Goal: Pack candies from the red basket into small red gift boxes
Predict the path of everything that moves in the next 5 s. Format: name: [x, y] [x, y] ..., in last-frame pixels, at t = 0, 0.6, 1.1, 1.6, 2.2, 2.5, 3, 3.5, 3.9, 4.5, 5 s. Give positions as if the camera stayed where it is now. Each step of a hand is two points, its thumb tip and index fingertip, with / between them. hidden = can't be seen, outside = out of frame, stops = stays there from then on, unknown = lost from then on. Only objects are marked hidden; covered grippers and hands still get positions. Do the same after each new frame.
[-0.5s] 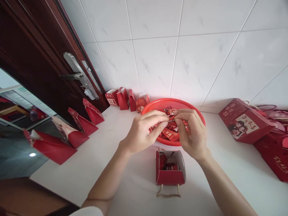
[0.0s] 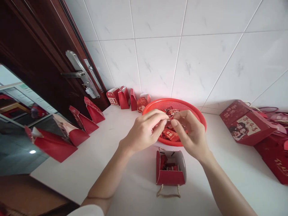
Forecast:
small red and silver wrapped candy: [170, 120] [169, 123] [168, 124] [170, 122] [171, 118] [171, 118] [172, 117] [173, 116] stops
left hand: [165, 120]/[172, 122] [165, 121]/[169, 125] [165, 121]/[169, 125] [167, 124]/[171, 125] [167, 121]/[170, 117] [167, 120]/[169, 118] [166, 116]/[169, 119] [171, 119]/[172, 115] [172, 117]/[170, 115] [170, 118]/[168, 119] [171, 116]/[171, 108]
right hand: [173, 120]/[174, 123] [170, 124]/[173, 122] [170, 125]/[173, 123] [171, 124]/[174, 122] [175, 122]/[178, 119] [174, 121]/[178, 119] [176, 119]/[180, 118] [177, 118]/[180, 119] [176, 117]/[179, 119] [177, 120]/[180, 122] [180, 119]/[181, 118]

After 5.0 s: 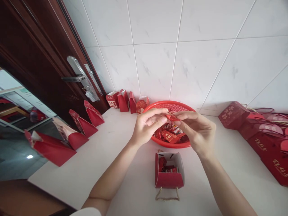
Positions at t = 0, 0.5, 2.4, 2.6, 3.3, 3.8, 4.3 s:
red gift box with rope handles: [169, 172] [169, 172] [172, 184] [172, 179] [172, 181] [168, 180] [173, 181]
left hand: [168, 118]/[168, 111] [169, 117]/[166, 112] [158, 182]/[161, 177] [157, 172]/[161, 173] [184, 185]/[173, 181] [171, 177]/[168, 170] [180, 181]/[180, 158]
right hand: [177, 121]/[178, 120] [178, 120]/[178, 123] [183, 170]/[178, 168] [184, 165]/[180, 166] [186, 173]/[184, 170] [179, 179]/[175, 168] [181, 181]/[180, 163]

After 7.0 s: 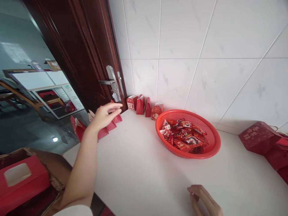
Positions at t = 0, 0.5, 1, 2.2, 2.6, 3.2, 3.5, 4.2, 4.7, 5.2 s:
red gift box with window and flap: [80, 130] [80, 130] hidden [182, 179] stops

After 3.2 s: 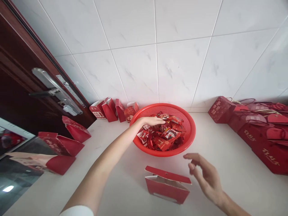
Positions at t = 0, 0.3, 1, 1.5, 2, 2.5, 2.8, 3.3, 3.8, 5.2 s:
dark red patterned candy packet: hidden hidden [173, 116] [177, 114] [174, 117] [177, 113] [179, 109] [179, 109] [173, 115] hidden
red candy packet with yellow characters: hidden [165, 125] [165, 125] [165, 125] [165, 125] [165, 125] [165, 123] [165, 122] [164, 120] [173, 111]
right hand: [190, 162]/[185, 158] [175, 121]/[173, 122] [172, 121]/[168, 111] [173, 116]/[171, 110] [168, 119]/[166, 114] [175, 111]/[179, 112] [177, 108]/[178, 105] [178, 108]/[183, 108] [166, 115]/[166, 116] [176, 108]/[177, 111]

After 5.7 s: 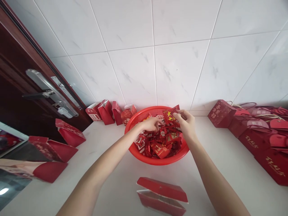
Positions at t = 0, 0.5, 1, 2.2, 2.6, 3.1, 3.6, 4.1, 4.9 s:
red candy packet with yellow characters: [171, 115] [171, 115] [172, 115] [174, 114] [177, 114] [182, 109] stops
red candy packet with white round emblem: hidden hidden hidden [159, 124] [165, 117] [174, 111] stops
left hand: [154, 132]/[163, 128] [157, 133]/[161, 130] [163, 137]/[164, 135] [162, 125]/[161, 124] [166, 117]/[166, 113] [168, 116]/[168, 115] [167, 133]/[168, 131] [174, 137]/[176, 134] [157, 129]/[155, 127]
right hand: [174, 113]/[175, 115] [174, 113]/[175, 116] [175, 112]/[175, 114] [177, 111]/[177, 115] [179, 110]/[180, 113] [179, 109]/[185, 111] stops

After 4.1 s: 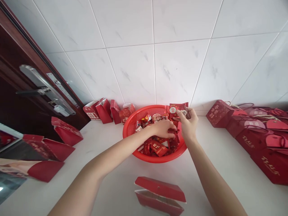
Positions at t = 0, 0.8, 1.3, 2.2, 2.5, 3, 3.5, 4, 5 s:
left hand: [173, 137]/[175, 134] [156, 129]/[154, 126] [164, 133]/[166, 132] [163, 139]/[170, 127] [164, 134]/[167, 134] [156, 122]/[158, 125] [159, 130]/[164, 135] [162, 138]/[165, 138] [165, 126]/[167, 128]

